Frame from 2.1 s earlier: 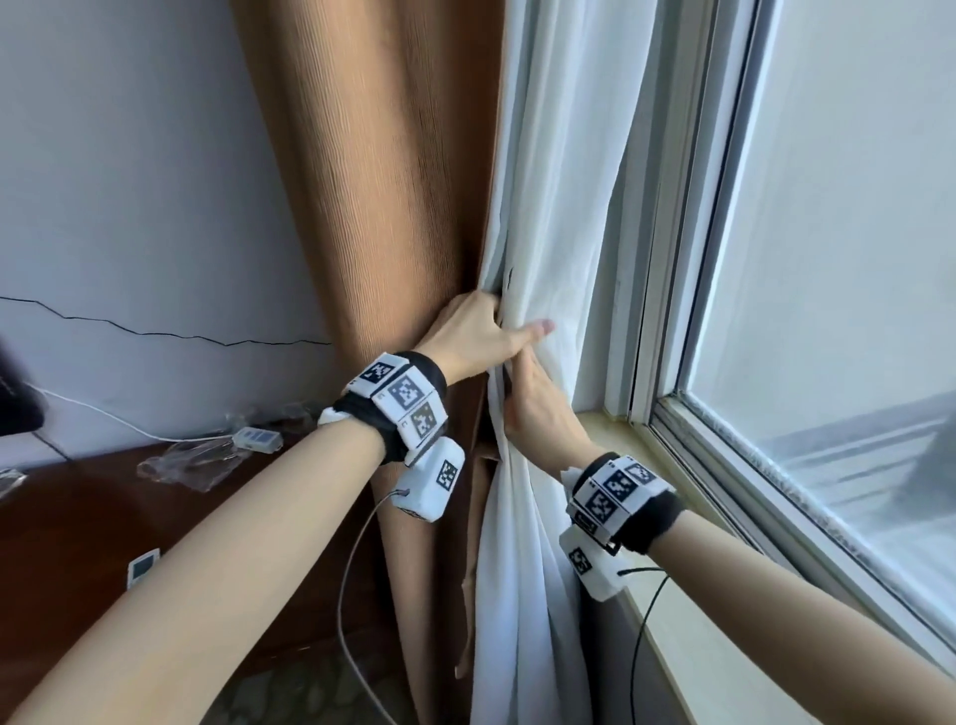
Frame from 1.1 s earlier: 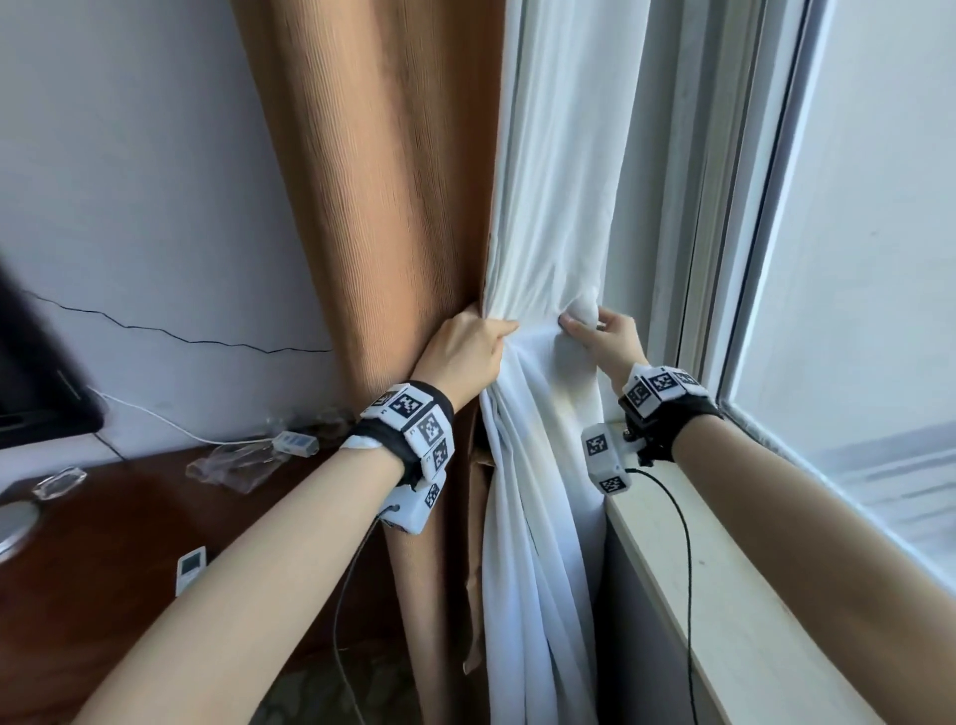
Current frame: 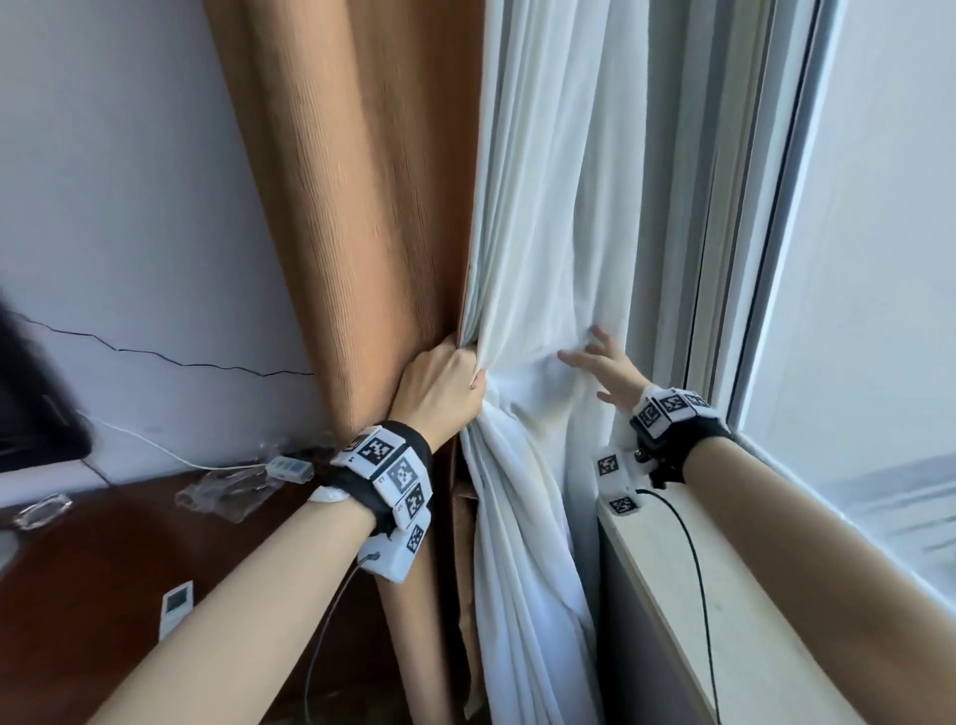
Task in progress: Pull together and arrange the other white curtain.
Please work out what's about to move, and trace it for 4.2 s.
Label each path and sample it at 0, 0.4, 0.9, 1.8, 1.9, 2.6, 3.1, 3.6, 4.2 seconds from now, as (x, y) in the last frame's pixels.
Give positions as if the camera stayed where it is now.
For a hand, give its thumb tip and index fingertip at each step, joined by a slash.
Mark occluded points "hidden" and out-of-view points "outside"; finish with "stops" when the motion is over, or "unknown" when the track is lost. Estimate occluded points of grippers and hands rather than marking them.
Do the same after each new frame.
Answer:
white sheer curtain: (538, 344) (521, 344) (568, 355) (521, 335) (512, 343) (529, 361) (530, 342) (487, 320) (486, 317)
brown curtain: (381, 284) (390, 288) (421, 291) (390, 286) (386, 295) (389, 298) (409, 298) (357, 266) (358, 275)
left hand: (479, 367)/(465, 379) (474, 364)/(471, 367) (506, 367)/(533, 333) (486, 373)/(486, 381) (480, 371)/(480, 378) (481, 366)/(486, 356) (522, 368)/(515, 362) (464, 369)/(461, 373) (468, 365)/(466, 372)
right hand: (556, 353)/(592, 330) (532, 339)/(547, 358) (582, 410)/(593, 401) (517, 351)/(521, 340) (515, 360)/(512, 371) (545, 434)/(543, 410) (516, 432)/(522, 421) (547, 327)/(582, 327) (539, 269)/(529, 289)

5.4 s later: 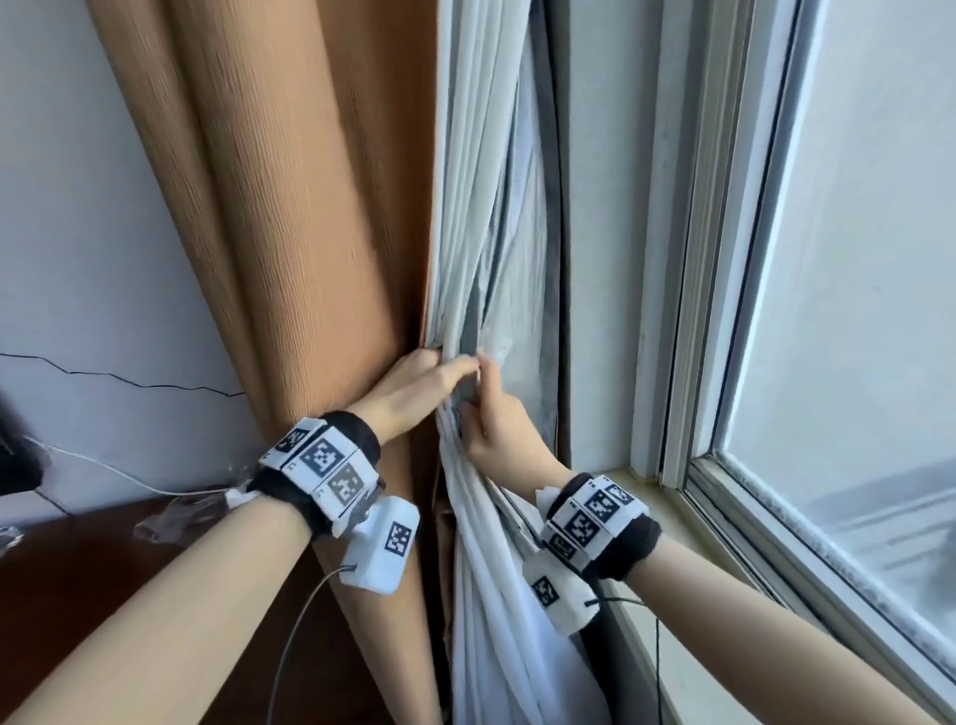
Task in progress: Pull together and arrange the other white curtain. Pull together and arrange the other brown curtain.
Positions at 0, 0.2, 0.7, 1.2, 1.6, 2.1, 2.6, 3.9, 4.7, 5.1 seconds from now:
white sheer curtain: (460, 329) (449, 338) (414, 341) (428, 327) (476, 309) (488, 319) (470, 319) (491, 297) (550, 298) (554, 289)
brown curtain: (329, 292) (325, 302) (285, 309) (296, 317) (354, 296) (370, 305) (366, 332) (384, 313) (416, 347) (427, 361)
left hand: (487, 367)/(484, 381) (457, 350)/(446, 375) (417, 364)/(394, 380) (425, 355)/(406, 358) (487, 373)/(470, 370) (492, 369)/(490, 386) (481, 358)/(462, 367) (488, 376)/(485, 380) (439, 418)/(337, 346) (395, 401)/(337, 361)
right hand: (466, 414)/(470, 352) (486, 418)/(457, 383) (489, 345)/(543, 333) (543, 363)/(541, 356) (545, 462)/(530, 380) (534, 459)/(511, 377) (540, 517)/(530, 476) (460, 396)/(526, 313) (541, 413)/(547, 324) (528, 396)/(550, 324)

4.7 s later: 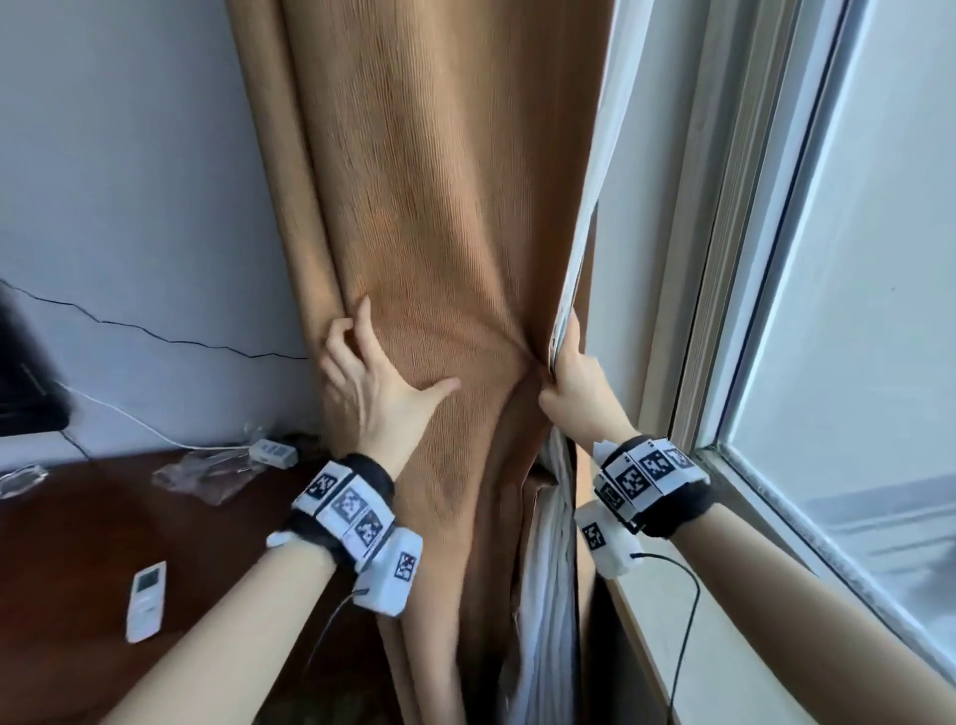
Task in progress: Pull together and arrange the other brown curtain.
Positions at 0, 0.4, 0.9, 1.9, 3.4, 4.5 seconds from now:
white sheer curtain: (574, 277) (579, 268) (579, 241) (567, 207) (561, 573) (572, 581)
brown curtain: (441, 314) (450, 328) (451, 300) (457, 275) (464, 337) (477, 320)
left hand: (459, 382)/(368, 305) (417, 364)/(366, 321) (530, 372)/(458, 334) (524, 400)/(507, 353) (406, 360)/(375, 306) (391, 357)/(377, 356)
right hand: (555, 386)/(568, 302) (544, 369)/(571, 302) (531, 370)/(568, 298) (528, 378)/(559, 303) (565, 373)/(579, 317) (569, 379)/(581, 320)

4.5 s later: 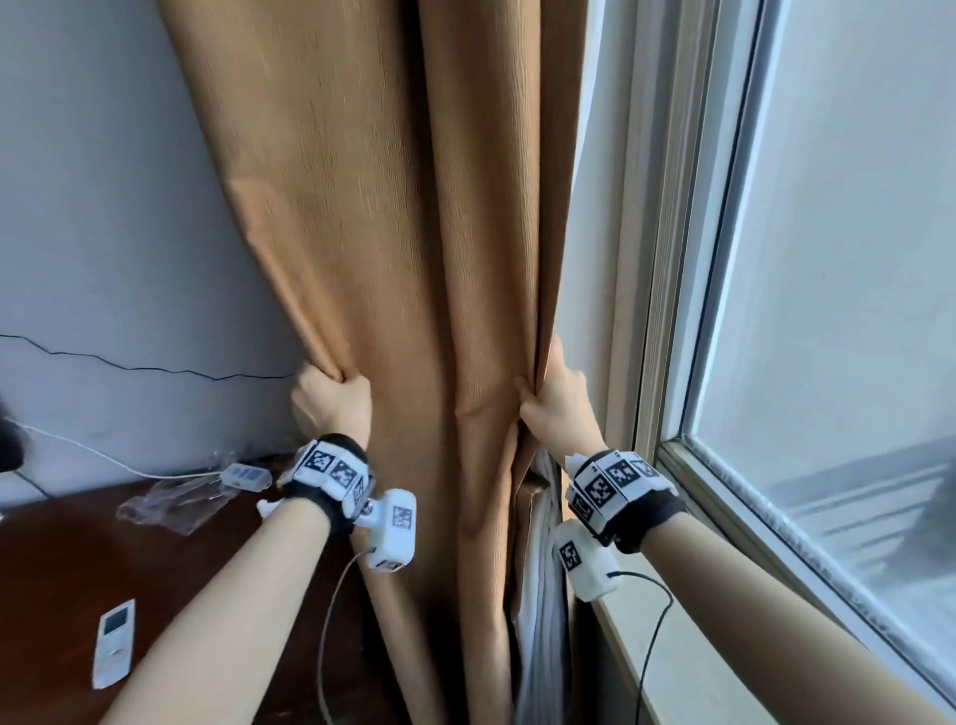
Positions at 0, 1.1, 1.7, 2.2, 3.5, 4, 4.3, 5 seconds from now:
white sheer curtain: (541, 583) (541, 534) (539, 543) (551, 562) (546, 587) (546, 609) (547, 615) (546, 603)
brown curtain: (433, 329) (452, 252) (450, 282) (461, 302) (445, 323) (437, 362) (444, 359) (451, 351)
left hand: (349, 371)/(335, 372) (528, 414)/(506, 352) (528, 435)/(528, 391) (448, 357)/(440, 365) (525, 430)/(532, 403) (376, 366)/(337, 335) (395, 358)/(383, 363) (507, 440)/(505, 426)
right hand: (528, 382)/(536, 323) (527, 375)/(541, 342) (524, 374)/(545, 328) (549, 377)/(557, 338) (509, 373)/(539, 333) (524, 372)/(542, 336) (525, 373)/(544, 334) (514, 366)/(538, 341)

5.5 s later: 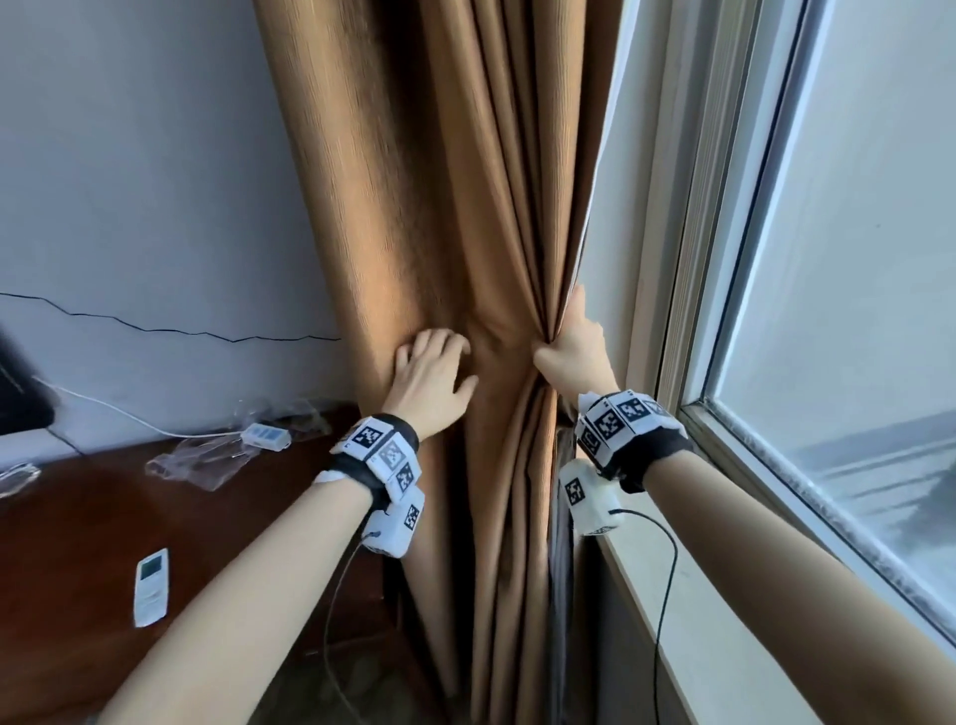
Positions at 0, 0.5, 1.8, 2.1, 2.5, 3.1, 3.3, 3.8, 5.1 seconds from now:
brown curtain: (471, 321) (479, 329) (498, 335) (496, 318) (439, 332) (418, 326) (427, 329) (434, 326) (485, 326)
left hand: (477, 381)/(467, 352) (398, 343)/(385, 358) (432, 362)/(386, 328) (402, 328)/(396, 337) (345, 364)/(337, 388) (470, 438)/(477, 447) (376, 358)/(374, 366) (415, 395)/(398, 413) (413, 313)/(402, 325)
right hand: (546, 347)/(556, 304) (550, 355)/(558, 304) (579, 358)/(591, 303) (585, 356)/(602, 301) (530, 363)/(553, 311) (463, 381)/(491, 326) (482, 379)/(508, 328) (492, 375)/(518, 328) (540, 360)/(566, 317)

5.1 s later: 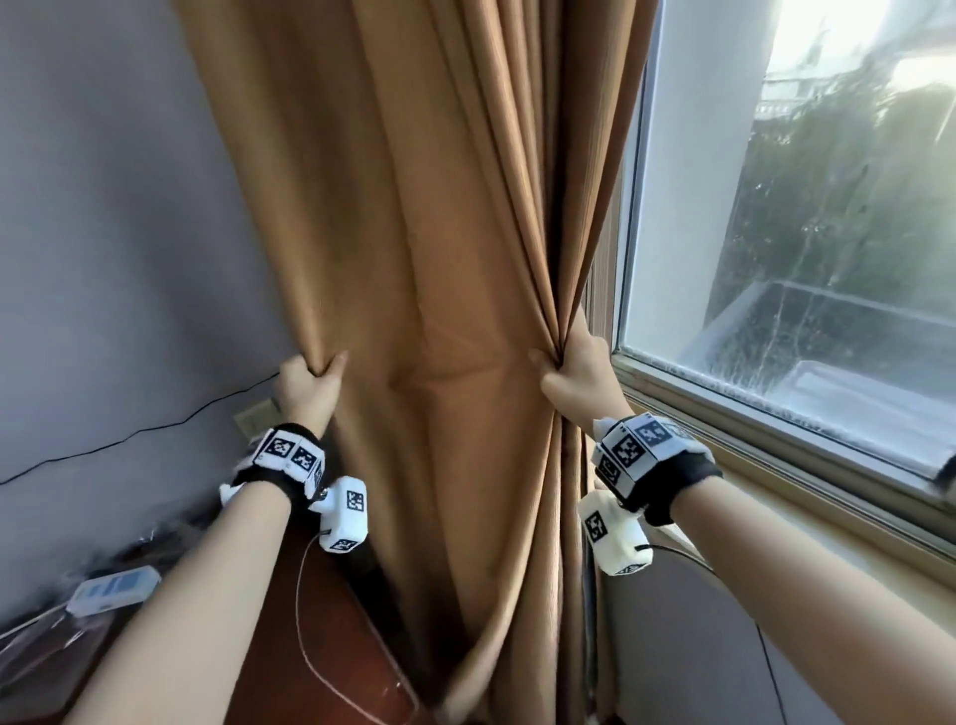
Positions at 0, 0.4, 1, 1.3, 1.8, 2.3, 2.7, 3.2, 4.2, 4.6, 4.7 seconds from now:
brown curtain: (456, 336) (463, 321) (464, 336) (454, 337) (459, 345) (469, 328) (468, 318) (459, 298) (463, 300) (445, 321) (454, 323)
left hand: (351, 348)/(334, 367) (527, 399)/(513, 407) (586, 456)/(533, 377) (539, 440)/(532, 379) (347, 362)/(266, 340) (475, 392)/(461, 398) (548, 426)/(531, 370) (574, 459)/(536, 405) (357, 351)/(349, 351) (348, 389)/(334, 396) (392, 402)/(368, 409)
right hand: (543, 350)/(552, 301) (554, 358)/(553, 305) (518, 360)/(552, 298) (554, 370)/(553, 305) (558, 379)/(550, 317) (554, 377)/(550, 313) (542, 373)/(546, 332) (528, 369)/(542, 327) (542, 365)/(545, 332) stops

